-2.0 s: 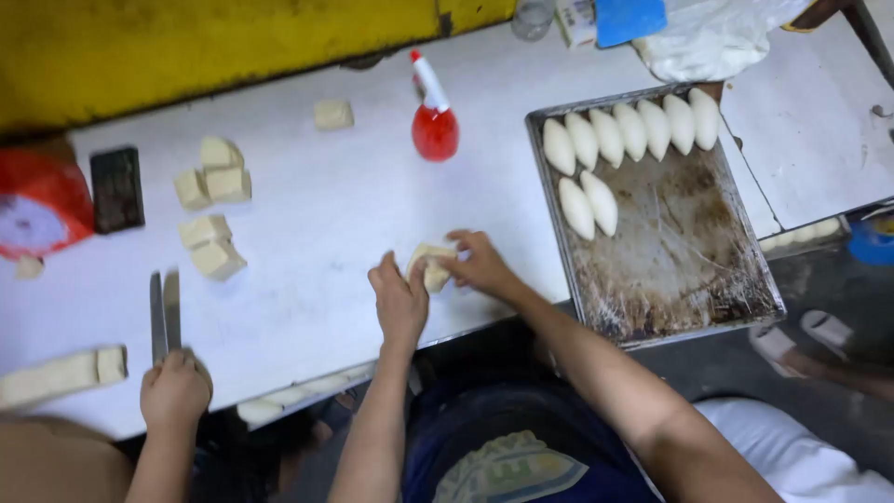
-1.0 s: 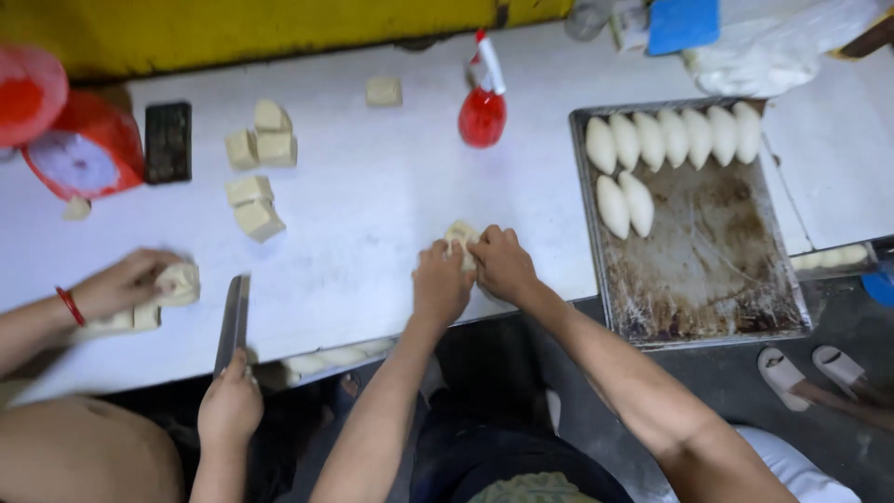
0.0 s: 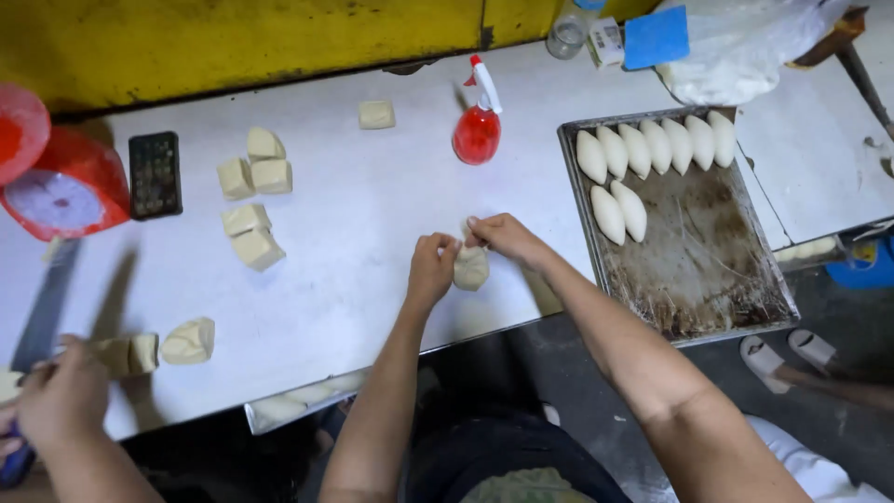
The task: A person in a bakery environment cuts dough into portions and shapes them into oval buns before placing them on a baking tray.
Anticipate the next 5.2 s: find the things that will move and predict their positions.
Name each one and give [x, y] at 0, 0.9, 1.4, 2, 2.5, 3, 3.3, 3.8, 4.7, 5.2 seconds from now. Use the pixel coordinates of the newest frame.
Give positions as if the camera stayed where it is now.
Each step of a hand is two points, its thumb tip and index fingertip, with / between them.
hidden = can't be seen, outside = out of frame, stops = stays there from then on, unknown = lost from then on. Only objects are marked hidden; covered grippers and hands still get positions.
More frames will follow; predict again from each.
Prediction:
pale dough piece: [471, 264] [447, 258] [462, 265] [462, 261] [459, 262] hidden hidden hidden hidden [472, 288]
left hand: [454, 241]/[454, 244] [452, 273]/[447, 256] [459, 269]/[456, 252] [464, 274]/[458, 253] [466, 275]/[455, 255] [465, 271]/[454, 235] [459, 275]/[456, 239] [471, 278]/[462, 248] [475, 286]/[462, 252] [478, 301]/[463, 276]
right hand: [465, 221]/[465, 238] [442, 224]/[457, 241] [448, 204]/[455, 247] [452, 211]/[459, 250] [449, 222]/[457, 248] [451, 227]/[462, 240] [455, 237]/[469, 247] [464, 240]/[472, 254] [455, 245]/[475, 262] [476, 276]/[465, 262]

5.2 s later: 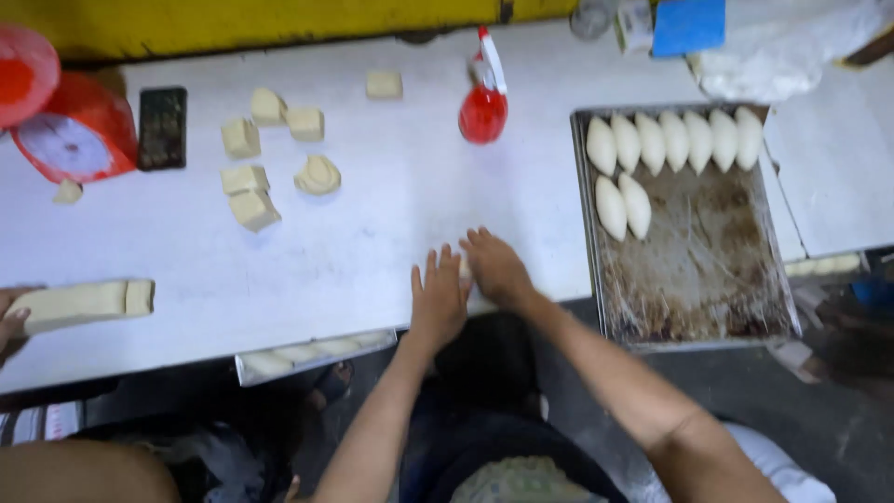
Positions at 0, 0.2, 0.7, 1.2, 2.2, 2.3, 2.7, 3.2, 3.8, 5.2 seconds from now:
pale dough piece: [465, 270] [478, 251] hidden hidden [644, 199] [643, 197] [656, 188] [651, 201] stops
pale folded dough piece: [317, 175] [317, 175] [317, 175] [317, 175] [317, 175] [317, 175] [317, 175] [412, 207] [466, 249] [460, 238]
left hand: [468, 283]/[456, 256] [498, 248]/[489, 224] [482, 212]/[479, 216] [478, 223]/[474, 223] [637, 214]/[632, 189] [632, 219]/[628, 191] [432, 177]/[426, 158] [411, 206]/[393, 179] [463, 225]/[463, 220] [438, 257]/[430, 245]
right hand: [470, 258]/[461, 243] [489, 234]/[476, 212] [495, 202]/[477, 195] [478, 218]/[472, 209] [644, 194]/[646, 180] [644, 198]/[653, 183] [652, 184]/[668, 166] [411, 209]/[417, 184] [464, 240]/[465, 226] [474, 253]/[477, 238]

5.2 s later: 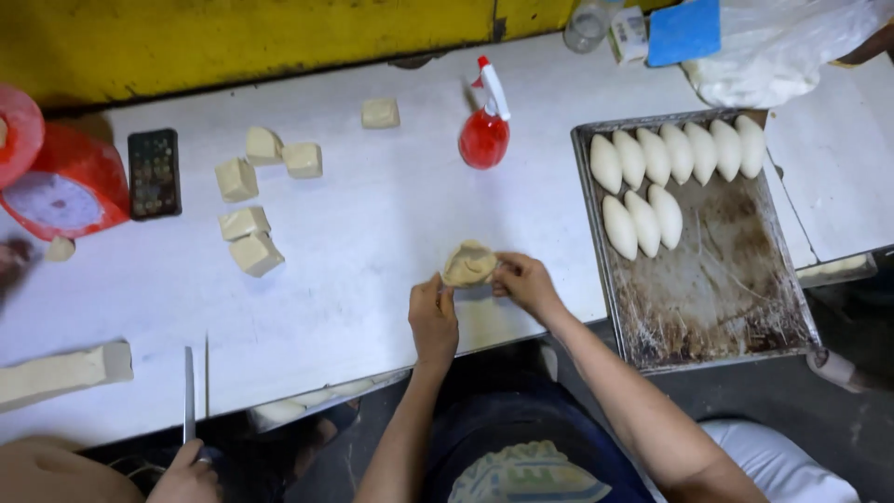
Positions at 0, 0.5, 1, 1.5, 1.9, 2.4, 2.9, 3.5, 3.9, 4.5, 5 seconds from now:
left hand: [449, 287]/[439, 275] [458, 282]/[459, 261] [438, 257]/[440, 242] [453, 242]/[459, 243] [442, 272]/[438, 241] [447, 271]/[447, 256] [457, 277]/[455, 264] [459, 276]/[453, 259] [463, 278]/[452, 245] [471, 279]/[459, 251] [471, 278]/[458, 242]
right hand: [485, 279]/[486, 262] [473, 268]/[469, 262] [489, 251]/[494, 249] [458, 255]/[465, 248] [435, 229]/[447, 232] [445, 229]/[458, 246] [457, 210]/[459, 250] [455, 216]/[459, 244] [451, 220]/[463, 246] [459, 231]/[468, 253] [451, 232]/[467, 251]

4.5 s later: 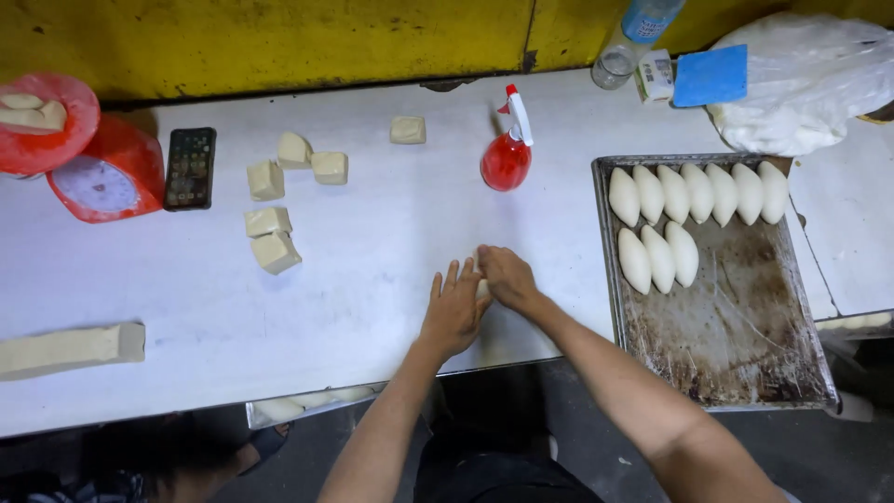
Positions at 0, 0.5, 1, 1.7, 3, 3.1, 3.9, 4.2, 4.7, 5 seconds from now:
pale folded dough piece: [482, 285] hidden hidden [512, 270] [486, 286] [483, 285] [701, 243] [692, 237] [701, 252] [701, 252]
pale dough piece: [330, 168] [330, 168] [330, 168] [330, 168] [330, 168] [330, 168] [330, 168] [330, 168] [326, 159] [449, 226]
left hand: [485, 294]/[476, 265] [485, 293]/[475, 256] [486, 303]/[476, 264] [516, 289]/[501, 258] [446, 222]/[459, 219] [433, 212]/[442, 204] [678, 267]/[690, 238] [655, 261]/[673, 224] [321, 154]/[308, 173] [441, 227]/[425, 196]
right hand: [478, 245]/[485, 268] [470, 245]/[484, 265] [473, 258]/[489, 276] [527, 264]/[509, 238] [492, 283]/[484, 250] [489, 295]/[482, 256] [681, 249]/[686, 231] [685, 241]/[687, 239] [497, 296]/[502, 273] [493, 254]/[520, 218]

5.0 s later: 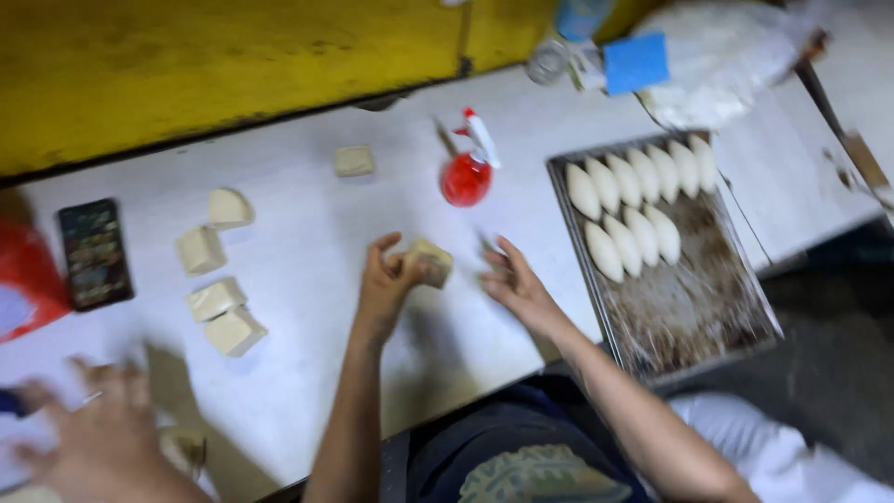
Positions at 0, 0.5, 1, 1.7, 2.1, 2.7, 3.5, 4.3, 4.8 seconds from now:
pale dough piece: [429, 264] [511, 299] [522, 310] [486, 300] [477, 296] [482, 298] [467, 301] hidden hidden
left hand: [424, 269]/[396, 239] [523, 290]/[517, 283] [483, 281]/[513, 304] [487, 311]/[476, 314] [501, 336]/[465, 302] [464, 277]/[462, 269] [470, 307]/[455, 277] [458, 308]/[450, 273] [465, 302]/[458, 275]
right hand: [485, 286]/[499, 240] [515, 306]/[514, 295] [546, 306]/[524, 300] [509, 315]/[494, 307] [499, 285]/[493, 275] [504, 294]/[491, 291] [457, 255]/[467, 266] [449, 257]/[466, 270] [460, 263]/[468, 273]

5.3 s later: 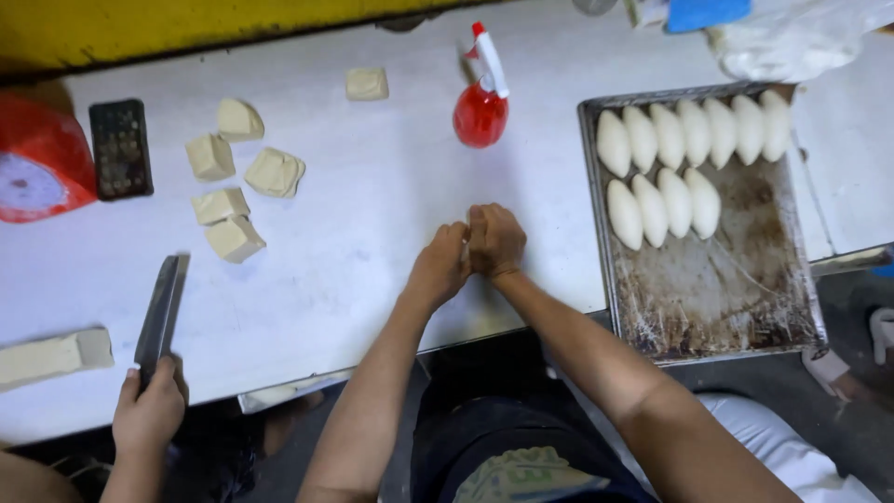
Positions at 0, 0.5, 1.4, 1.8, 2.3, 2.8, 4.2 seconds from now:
pale dough piece: [467, 250] [474, 251] hidden hidden hidden [509, 243] [623, 277]
left hand: [467, 261]/[468, 238] [475, 263]/[472, 238] [473, 261]/[468, 218] [476, 261]/[471, 221] [482, 262]/[472, 224] [512, 259]/[502, 226] [499, 232]/[505, 222]
right hand: [473, 208]/[476, 226] [474, 198]/[475, 233] [467, 215]/[481, 227] [466, 220]/[482, 231] [470, 224]/[486, 229] [513, 242]/[502, 215] [618, 302]/[605, 256]

